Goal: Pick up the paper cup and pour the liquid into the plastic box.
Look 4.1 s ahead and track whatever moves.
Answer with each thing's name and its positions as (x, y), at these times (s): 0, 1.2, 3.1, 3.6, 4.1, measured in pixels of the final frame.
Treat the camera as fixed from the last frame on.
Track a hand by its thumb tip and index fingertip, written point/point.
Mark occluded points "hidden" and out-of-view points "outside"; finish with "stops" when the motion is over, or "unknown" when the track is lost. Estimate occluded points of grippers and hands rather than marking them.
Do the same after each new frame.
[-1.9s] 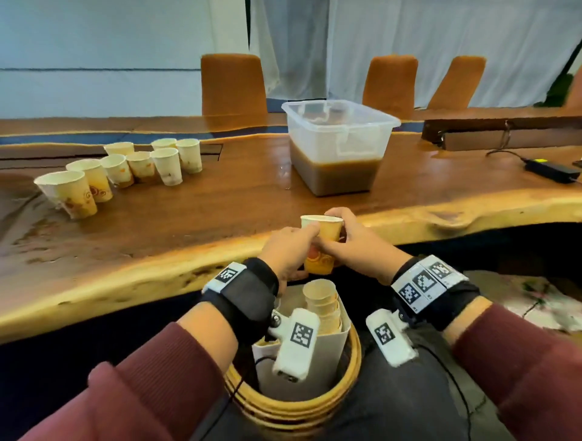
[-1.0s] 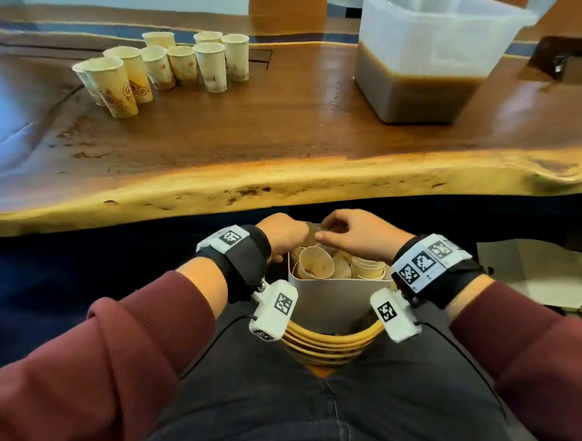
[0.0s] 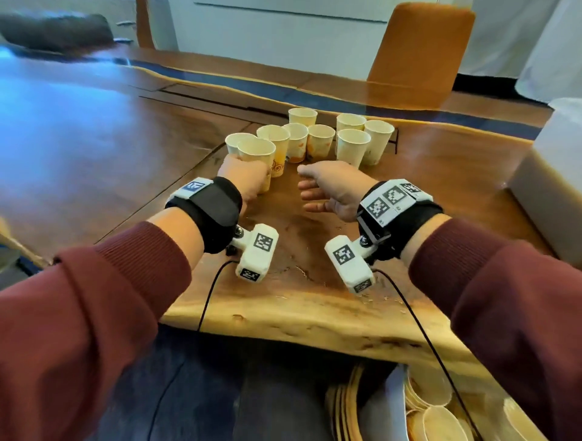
yellow patterned paper cup: (257, 161) outside outside outside outside
left hand: (271, 166)/(259, 164) outside/(547, 109) unknown
right hand: (299, 168)/(299, 175) (542, 134)/(553, 102) outside outside outside

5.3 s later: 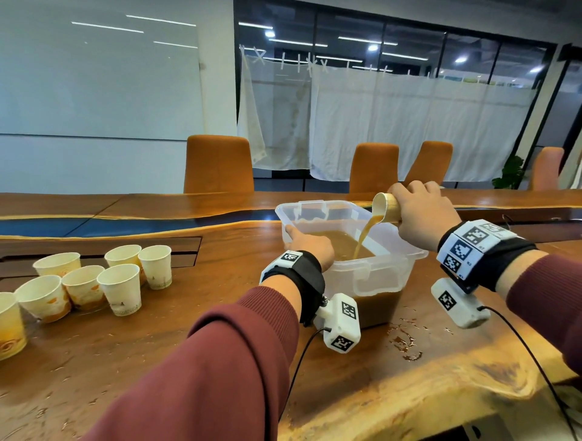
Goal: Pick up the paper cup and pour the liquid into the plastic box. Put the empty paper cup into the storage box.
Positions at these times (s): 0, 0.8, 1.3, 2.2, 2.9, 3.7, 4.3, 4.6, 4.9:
yellow patterned paper cup: (387, 207) (385, 200) (358, 314) outside outside hidden hidden hidden hidden
yellow swirl-patterned paper cup: (8, 326) (8, 326) (8, 326) (8, 326) (8, 326) (1, 323) (17, 313) (35, 309) (116, 294)
left hand: (317, 246)/(284, 224) (324, 238)/(300, 226) (317, 278)/(324, 286) outside outside outside outside outside (93, 303)/(57, 281)
right hand: (405, 217)/(395, 198) (387, 220)/(390, 193) (332, 306)/(348, 267) outside outside (3, 336)/(25, 320) outside outside/(9, 313) (80, 323)/(90, 292)

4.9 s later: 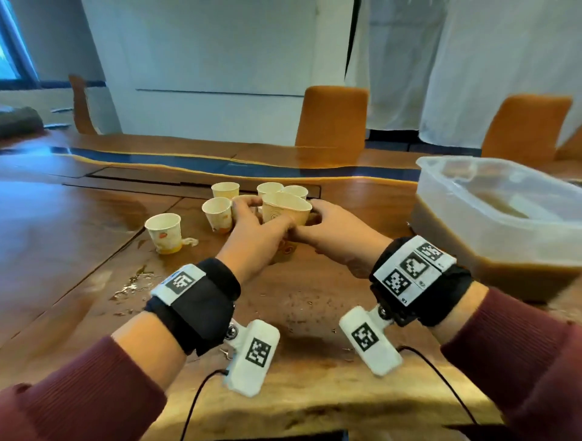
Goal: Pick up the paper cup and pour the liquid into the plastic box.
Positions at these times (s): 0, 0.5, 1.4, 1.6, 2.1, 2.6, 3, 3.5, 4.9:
yellow swirl-patterned paper cup: (286, 216) (441, 162) (501, 133) (508, 125) (506, 116) (514, 113) (519, 110) (527, 105) (542, 127)
left hand: (289, 215)/(260, 194) (476, 148)/(447, 131) (533, 146)/(502, 125) (534, 142)/(512, 115) (520, 136)/(506, 107) (524, 137)/(510, 106) (519, 137)/(510, 105) (520, 136)/(516, 104) (497, 181)/(525, 142)
right hand: (283, 228)/(284, 207) (501, 150)/(489, 147) (565, 204)/outside (565, 208)/outside (565, 209)/outside (567, 210)/outside (569, 210)/outside (570, 210)/outside (574, 206)/outside

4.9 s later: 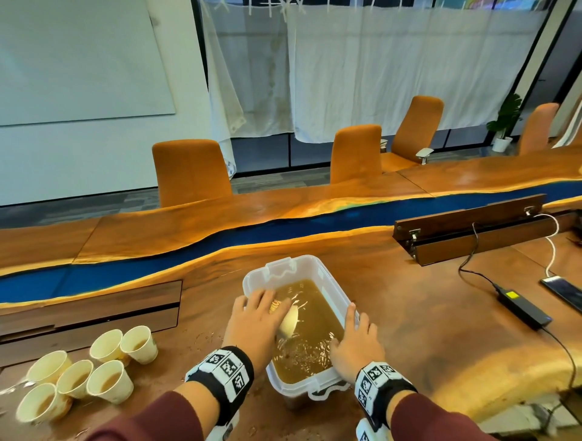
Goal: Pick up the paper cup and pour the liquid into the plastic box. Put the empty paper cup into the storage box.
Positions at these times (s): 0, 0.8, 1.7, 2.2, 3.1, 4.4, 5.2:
yellow swirl-patterned paper cup: (285, 317) outside outside outside stops
white paper cup: (110, 382) (110, 382) (110, 382) (110, 382) (129, 387) (262, 335) (267, 327)
left hand: (272, 351)/(287, 309) outside outside (183, 434)/(187, 424) (131, 401)/(114, 386) (267, 358)/(257, 322) (266, 350)/(262, 313)
right hand: (333, 334)/(355, 301) (274, 437)/outside outside (205, 413)/(204, 424) (129, 397)/(125, 373) (337, 333)/(360, 311) (339, 333)/(362, 311)

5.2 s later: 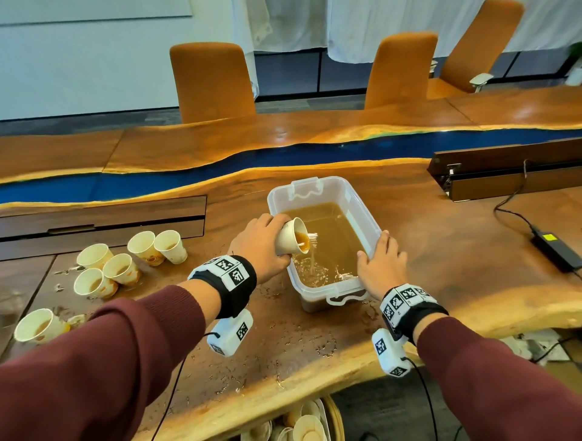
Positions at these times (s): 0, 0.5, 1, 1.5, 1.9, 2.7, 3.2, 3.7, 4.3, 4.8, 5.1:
white paper cup: (292, 237) (294, 237) (296, 239) (301, 239) (306, 239) (275, 266) (277, 376) (313, 438) (308, 435) stops
left hand: (291, 256)/(289, 222) (291, 254)/(292, 221) (290, 255)/(295, 221) (292, 253)/(300, 219) (291, 254)/(306, 222) (287, 284)/(271, 255) (283, 411)/(275, 365) outside/(306, 424) (288, 410)/(287, 408) (166, 292)/(167, 290) (159, 274)/(154, 267)
right hand: (363, 250)/(388, 233) (363, 250)/(388, 232) (363, 251)/(389, 233) (363, 251)/(388, 233) (363, 251)/(388, 233) (343, 246)/(347, 233) (288, 361)/(288, 381) (324, 422)/outside (287, 398)/(296, 414) (186, 266)/(185, 272) (179, 263)/(180, 249)

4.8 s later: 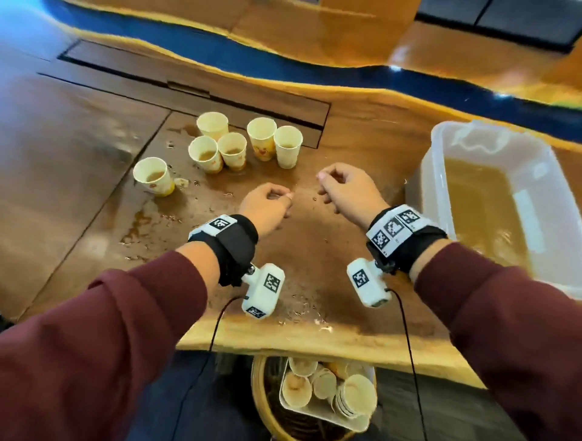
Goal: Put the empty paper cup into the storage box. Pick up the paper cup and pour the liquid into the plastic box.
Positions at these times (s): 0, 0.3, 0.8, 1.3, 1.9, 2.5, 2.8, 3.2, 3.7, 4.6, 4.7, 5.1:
white paper cup: (288, 146) (288, 146) (289, 145) (313, 171) (408, 172) (476, 195) (479, 192) (477, 195) (483, 194) (483, 205) (485, 206) (492, 218)
left hand: (290, 194)/(290, 193) (278, 171)/(272, 162) (285, 157)/(282, 144) (316, 186)/(306, 166) (425, 197)/(420, 157) (475, 219)/(482, 184) (474, 213)/(487, 178) (472, 209)/(490, 178) (477, 210)/(498, 175) (468, 214)/(500, 183) (470, 212)/(503, 182) (472, 209)/(520, 188)
right hand: (322, 175)/(317, 181) (301, 169)/(304, 153) (289, 169)/(291, 142) (317, 178)/(320, 168) (491, 167)/(504, 142) (542, 239)/outside (538, 244)/outside (537, 245)/outside stops

